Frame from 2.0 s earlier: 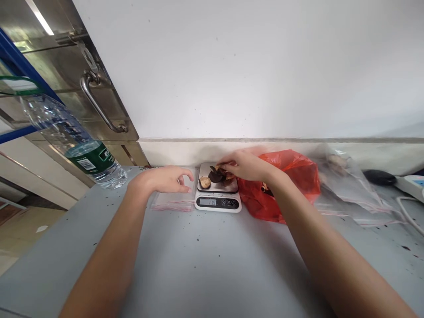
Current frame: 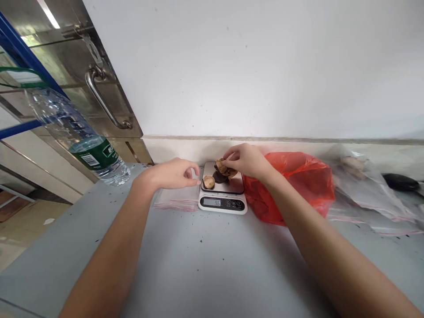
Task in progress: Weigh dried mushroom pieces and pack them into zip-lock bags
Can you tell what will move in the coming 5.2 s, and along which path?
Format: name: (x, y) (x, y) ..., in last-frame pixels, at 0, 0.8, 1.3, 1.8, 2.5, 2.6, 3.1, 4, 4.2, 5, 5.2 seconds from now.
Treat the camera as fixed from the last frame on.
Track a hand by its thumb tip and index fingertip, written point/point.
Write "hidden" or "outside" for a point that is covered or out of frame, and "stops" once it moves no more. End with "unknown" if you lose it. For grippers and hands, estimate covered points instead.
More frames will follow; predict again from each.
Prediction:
bunch of dried mushroom pieces: (220, 177) (220, 177) (220, 177) (220, 177) (220, 177) (220, 177) (215, 176) (213, 173) (216, 172) (219, 172) (220, 167)
clear zip-lock bag: (178, 196) (178, 196) (178, 196) (175, 193) (196, 172) (199, 169) (178, 176) (175, 176) (176, 177) (180, 183) (183, 183)
tan dried mushroom piece: (222, 167) (226, 169) (226, 169) (226, 169) hidden hidden hidden (202, 172) (198, 171) stops
small dark mushroom piece: hidden (233, 164) (240, 150) hidden hidden hidden hidden hidden hidden hidden hidden
left hand: (199, 183)/(195, 182) (205, 186)/(200, 177) (188, 196)/(184, 186) (177, 191)/(176, 192) (211, 195)/(210, 144) (216, 195)/(214, 146) (194, 187)/(184, 175) (190, 185)/(183, 172) (191, 186)/(187, 172) (200, 193)/(198, 175) (205, 193)/(201, 176)
right hand: (224, 165)/(222, 165) (233, 167)/(229, 167) (247, 155)/(243, 154) (251, 167)/(246, 167) (199, 161)/(206, 160) (195, 159)/(207, 160) (202, 183)/(207, 168) (206, 174)/(209, 177) (216, 176)/(212, 178) (223, 178)/(218, 173) (222, 172)/(218, 165)

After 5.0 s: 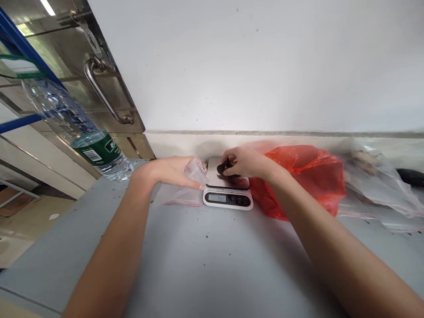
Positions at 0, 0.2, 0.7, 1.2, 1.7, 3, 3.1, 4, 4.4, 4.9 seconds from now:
bunch of dried mushroom pieces: (224, 167) (225, 162) (218, 161) (164, 181) (157, 188) (234, 197) (245, 188) (252, 179) (251, 187) (246, 183)
clear zip-lock bag: (187, 178) (190, 178) (196, 180) (170, 172) (164, 178) (242, 176) (250, 168) (260, 165) (259, 170) (256, 168)
tan dried mushroom piece: (205, 164) (205, 164) (205, 164) (205, 164) (199, 172) hidden hidden hidden hidden hidden
left hand: (205, 188)/(202, 171) (210, 189)/(205, 172) (227, 183)/(213, 171) (192, 170)/(188, 164) (181, 180)/(183, 174) (256, 155)/(253, 155) (264, 159)/(253, 153) (247, 142)/(233, 148) (244, 142)/(238, 151) (246, 146)/(243, 156)
right hand: (227, 173)/(222, 168) (227, 167)/(222, 160) (212, 169)/(205, 151) (211, 158)/(204, 156) (205, 174)/(198, 177) (247, 150)/(270, 156) (254, 142)/(279, 152) (287, 158)/(321, 157) (273, 157)/(302, 162) (260, 157)/(292, 161)

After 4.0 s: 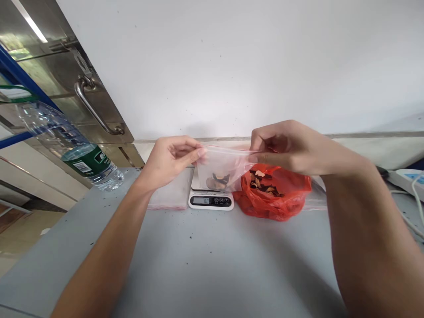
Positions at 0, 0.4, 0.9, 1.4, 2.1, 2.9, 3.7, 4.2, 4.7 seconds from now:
clear zip-lock bag: (222, 170) (221, 174) (221, 173) (224, 176) (219, 176) (350, 160) (339, 164) stops
red plastic bag of mushrooms: (274, 189) (274, 189) (274, 189) (274, 189) (274, 189) (274, 189) (272, 181) stops
left hand: (213, 151)/(204, 156) (210, 151)/(207, 158) (213, 154)/(213, 163) (211, 153)/(212, 165) (217, 155)/(214, 161) (293, 171)/(276, 190) (274, 210)/(271, 197) (251, 203)/(254, 211) (247, 205)/(253, 215)
right hand: (244, 162)/(269, 161) (234, 162)/(257, 166) (224, 163)/(248, 165) (220, 159)/(235, 167) unknown

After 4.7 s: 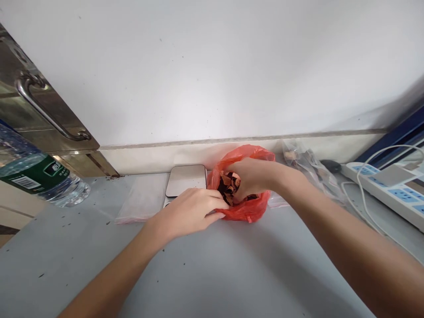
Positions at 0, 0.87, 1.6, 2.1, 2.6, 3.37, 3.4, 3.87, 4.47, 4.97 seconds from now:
handful of dried mushroom pieces: hidden (229, 183) (244, 169) (231, 169) (182, 182) stops
clear zip-lock bag: (144, 198) (144, 198) (144, 198) (144, 198) (144, 198) (144, 198) (144, 198) (144, 198) (131, 206) (126, 206)
left hand: (220, 211)/(226, 220) (221, 214)/(225, 218) (198, 195)/(198, 201) (172, 193)/(181, 186) (157, 195)/(163, 184) (162, 198)/(168, 185) (162, 198)/(167, 185) (149, 210)/(149, 200) (135, 224)/(141, 211) (131, 200)/(132, 198)
right hand: (240, 198)/(236, 191) (236, 190)/(235, 192) (244, 183)/(249, 181) (226, 185)/(232, 186) (182, 187)/(182, 186) (178, 193)/(180, 172) (177, 193)/(181, 172) (189, 174)/(193, 166) (202, 187)/(198, 181) (184, 170)/(183, 171)

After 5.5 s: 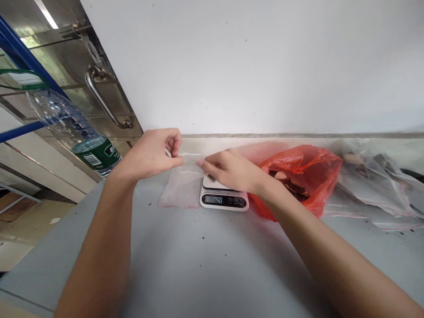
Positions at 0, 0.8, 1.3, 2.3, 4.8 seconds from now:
handful of dried mushroom pieces: (225, 175) (225, 175) (221, 175) (219, 169) (174, 194)
clear zip-lock bag: (182, 180) (176, 174) (182, 176) hidden (186, 183)
left hand: (184, 160)/(178, 155) (188, 187)/(185, 154) (193, 189)/(193, 163) unknown
right hand: (198, 165)/(205, 180) (209, 168)/(214, 157) (218, 176)/(213, 178) (221, 170)/(199, 169) (236, 182)/(225, 175)

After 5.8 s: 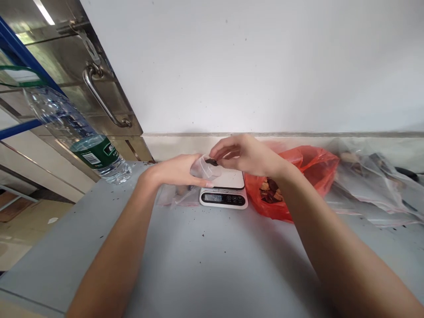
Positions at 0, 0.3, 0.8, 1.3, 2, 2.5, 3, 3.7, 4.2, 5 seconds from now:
handful of dried mushroom pieces: (182, 190) (198, 183) (218, 177) (226, 173) (228, 182) (227, 182) (229, 183) (235, 187) (225, 184) (230, 185)
clear zip-lock bag: (192, 179) (200, 170) (221, 162) (228, 160) (228, 166) (227, 168) (231, 168) (234, 172) (226, 169) (232, 169)
left hand: (217, 186)/(210, 168) (216, 171)/(225, 155) (224, 164)/(226, 158) (224, 153)/(219, 149) (219, 147)/(212, 151) (221, 149)/(219, 155) (223, 148)/(224, 156) (225, 151)/(225, 159) (217, 148)/(219, 153) (222, 142)/(217, 152)
right hand: (220, 164)/(209, 163) (214, 150)/(213, 152) (227, 148)/(251, 150) (241, 155)/(237, 135) (241, 153)/(258, 157) (238, 157)/(261, 163) (234, 154)/(254, 161) (225, 155)/(242, 165) (229, 153)/(248, 163) (244, 154)/(259, 162)

